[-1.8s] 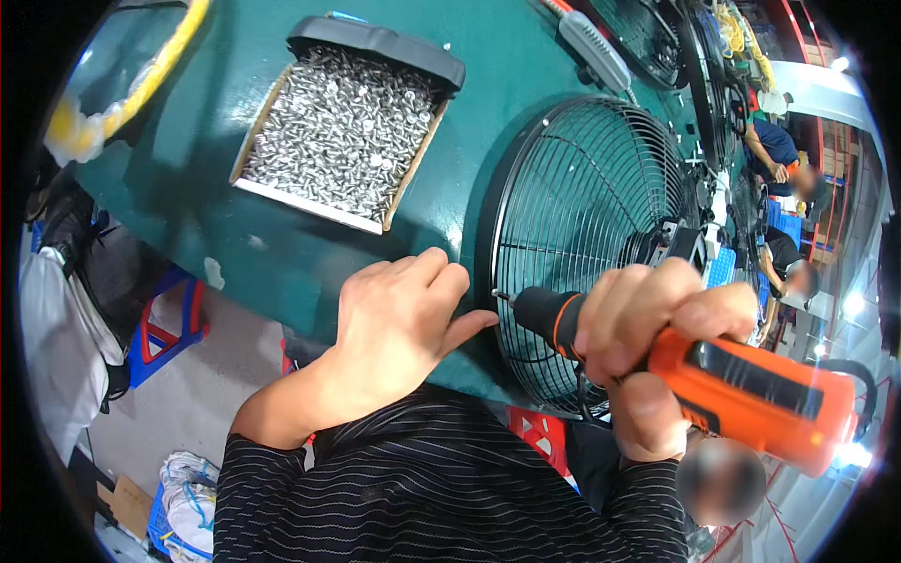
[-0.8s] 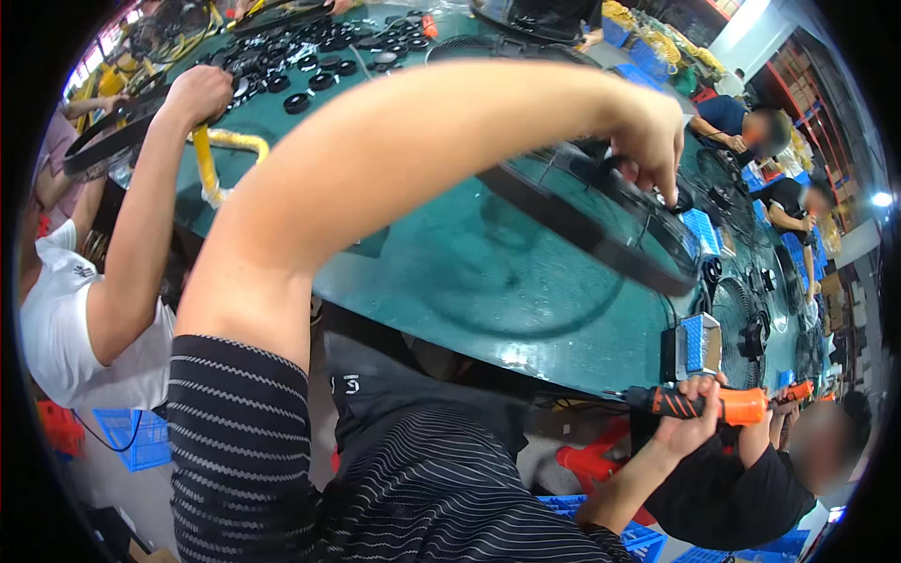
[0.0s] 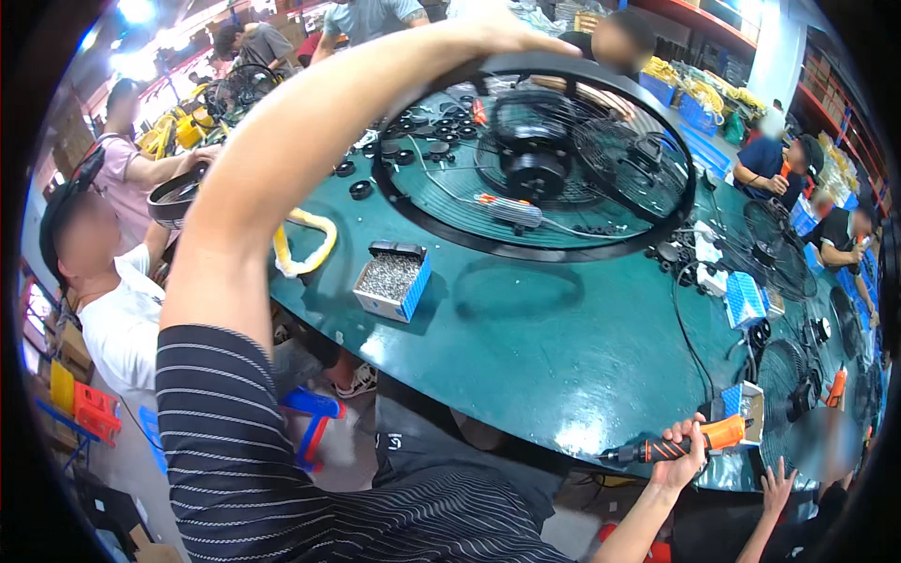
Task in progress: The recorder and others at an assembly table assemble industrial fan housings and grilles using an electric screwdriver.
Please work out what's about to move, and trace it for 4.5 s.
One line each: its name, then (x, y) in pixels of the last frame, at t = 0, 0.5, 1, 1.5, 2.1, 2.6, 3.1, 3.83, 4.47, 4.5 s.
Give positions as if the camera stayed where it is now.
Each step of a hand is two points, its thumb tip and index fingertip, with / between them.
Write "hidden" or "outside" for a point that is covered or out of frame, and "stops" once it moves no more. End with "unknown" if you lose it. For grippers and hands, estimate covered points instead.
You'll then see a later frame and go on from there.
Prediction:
black fan grille with rim and motor: (535, 155) (405, 128) (398, 165) stops
orange electric screwdriver: (679, 443) (685, 428) (686, 383) (686, 385) (688, 389) (693, 364) (692, 374) (692, 387) (684, 412) (684, 412)
left hand: (576, 48)/(522, 35) (440, 95)/(407, 90) (419, 154)/(410, 143) (443, 349)/(463, 324) (440, 372)/(445, 328) (449, 385)/(448, 335) (445, 392)/(448, 344) (434, 351)/(424, 348) stops
right hand: (698, 425)/(699, 414) (690, 408)/(686, 405) (667, 378)/(690, 387) (671, 375)/(694, 384) (677, 382)/(697, 389) (681, 380)/(696, 384) (680, 380)/(695, 384) (681, 384)/(699, 391) (710, 442)/(736, 418) (722, 454)/(748, 430)

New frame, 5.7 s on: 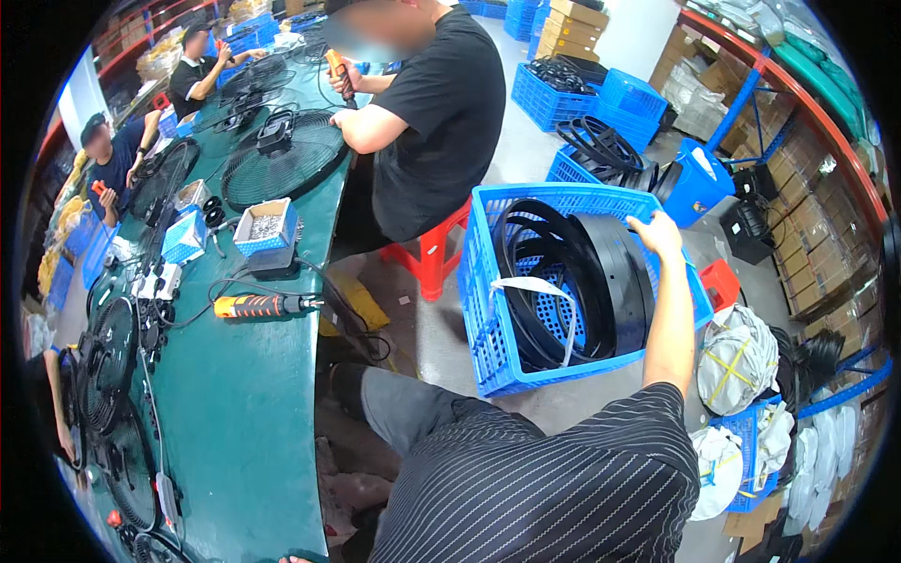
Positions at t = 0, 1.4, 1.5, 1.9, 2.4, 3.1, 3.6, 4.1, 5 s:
black plastic fan rim ring: hidden (258, 483) (266, 496) (276, 480) (277, 481) (271, 481) (267, 458) (264, 464) (256, 486)
left hand: (287, 560)/(283, 562) outside outside outside outside outside/(301, 557) (258, 552)/(258, 530) (265, 561)/(258, 543) outside/(244, 562)
right hand: (630, 220)/(656, 217) (349, 475)/(338, 456) (364, 486)/(353, 471) (318, 354)/(325, 359) (374, 457)/(378, 461) (338, 387)/(338, 392) (322, 310)/(315, 348) (354, 418)/(335, 409) (348, 375)/(332, 378)

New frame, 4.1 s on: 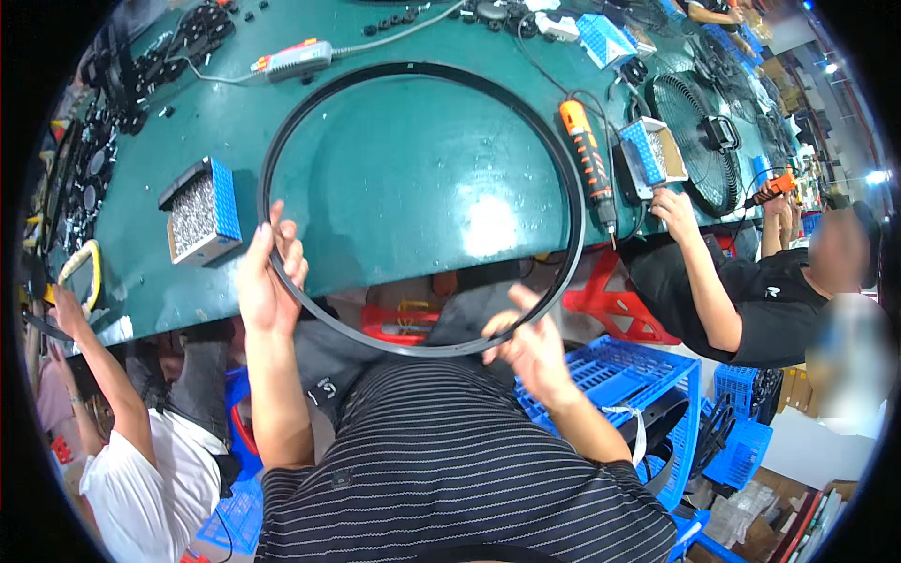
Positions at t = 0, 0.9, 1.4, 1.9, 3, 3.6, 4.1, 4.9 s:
black plastic fan rim ring: (421, 208) (389, 205) (396, 235) (399, 223) (400, 142) (405, 148) (417, 272) (426, 77)
left hand: (261, 224)/(281, 203) (288, 301)/(258, 215) (230, 199)/(257, 181) (228, 217)/(248, 201) (366, 373)/(224, 294) (368, 410)/(199, 270) (311, 398)/(143, 287) (250, 202)/(242, 240)
right hand: (521, 324)/(513, 288) (552, 295)/(540, 272) (586, 254)/(553, 253) (567, 313)/(505, 283) (542, 282)/(527, 245) (559, 281)/(545, 251) (629, 264)/(597, 252) (577, 197)/(584, 172)

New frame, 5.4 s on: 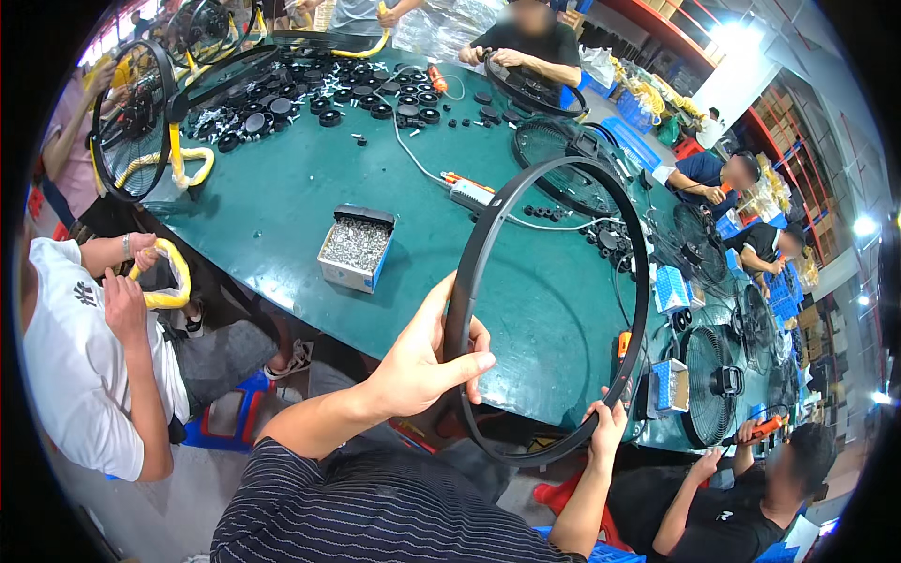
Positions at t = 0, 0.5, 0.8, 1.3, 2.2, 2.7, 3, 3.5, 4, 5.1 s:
black plastic fan rim ring: (548, 310) (548, 318) (506, 361) (512, 257) (530, 340) (531, 336) (523, 342) (553, 331) (535, 310) (500, 319)
left hand: (490, 359)/(477, 274) (474, 404)/(456, 296) (453, 221)/(472, 234) (406, 180)/(416, 180) (464, 374)/(447, 279) (466, 402)/(442, 284) (440, 414)/(442, 284) (468, 271)/(420, 259) (436, 276)/(449, 232) (360, 256)/(415, 240)
right hand: (600, 402)/(605, 388) (608, 400)/(612, 385) (621, 390)/(617, 377) (632, 383)/(617, 379) (629, 357)/(617, 348) (625, 344)/(616, 344) (623, 351)/(615, 351) (674, 347)/(625, 332) (663, 341)/(640, 346) (624, 318)/(602, 327)

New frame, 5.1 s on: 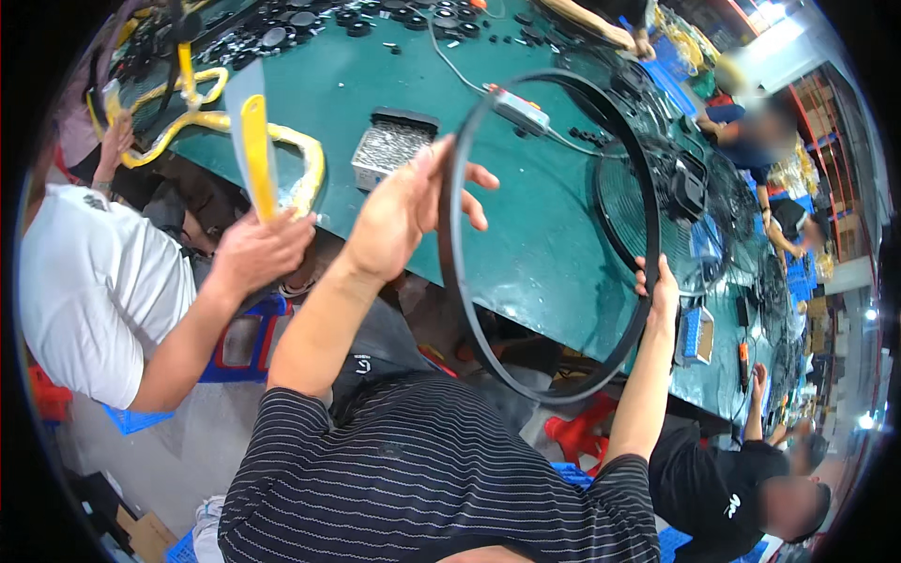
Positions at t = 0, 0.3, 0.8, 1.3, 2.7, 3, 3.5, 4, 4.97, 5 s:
black plastic fan rim ring: (550, 235) (517, 210) (518, 213) (519, 210) (594, 231) (582, 225) (501, 275) (497, 278) (551, 252) (552, 254)
black fan grille with rim and motor: (664, 211) (664, 211) (664, 211) (664, 211) (664, 211) (664, 211) (664, 211) (657, 211) (563, 82) (547, 75)
left hand: (419, 146)/(477, 136) (415, 112)/(423, 134) (385, 94)/(411, 104) (353, 98)/(388, 90) (460, 143)/(545, 132) (517, 237)/(520, 140) (377, 242)/(382, 214) (393, 250)/(389, 214) (491, 255)/(483, 210) (493, 262)/(488, 216)
right hand: (664, 254)/(641, 260) (671, 239)/(653, 236) (697, 269)/(681, 244) (701, 296)/(684, 259) (668, 285)/(659, 262) (663, 277)/(653, 253) (672, 258)/(701, 244) (673, 219)/(684, 168) (581, 60)/(601, 27) (559, 52)/(580, 21)

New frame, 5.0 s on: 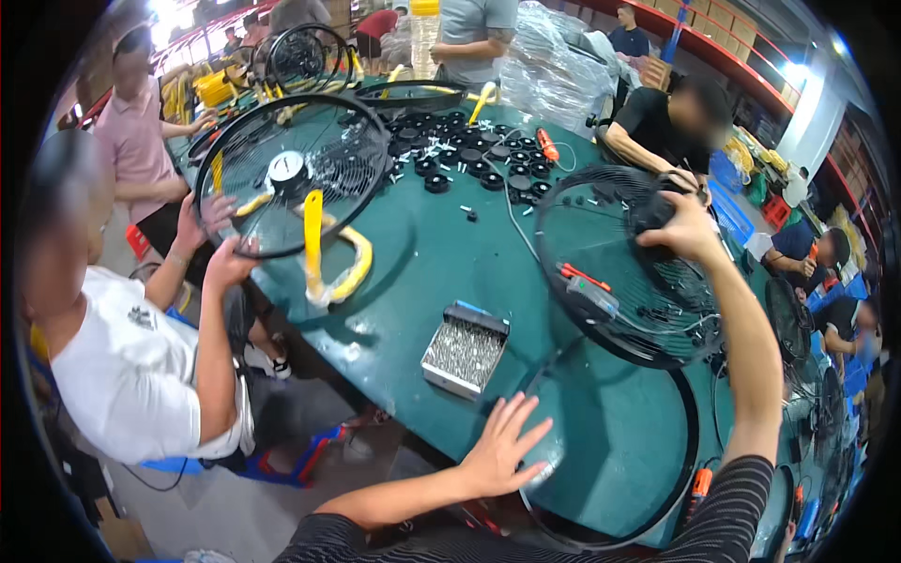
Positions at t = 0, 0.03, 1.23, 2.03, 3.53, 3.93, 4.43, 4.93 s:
black fan grille with rim and motor: (633, 265) (618, 257) (497, 211) stops
rimless wire fan grille with motor: (788, 327) (788, 327) (788, 327) (778, 341) (640, 455) (644, 439) (630, 451) (622, 452)
left hand: (543, 458)/(542, 415) (544, 465)/(546, 422) (515, 456)/(529, 431) (530, 454)/(528, 415) outside/(615, 494) (546, 492)/(589, 425) (509, 454)/(509, 417) (513, 449)/(515, 415)
right hand: (652, 245)/(671, 197) (630, 236)/(650, 190) (706, 373)/(726, 347) (780, 365)/(782, 356) (670, 561)/(761, 483) (664, 488)/(688, 403) (649, 467)/(650, 393) (643, 462)/(650, 391)

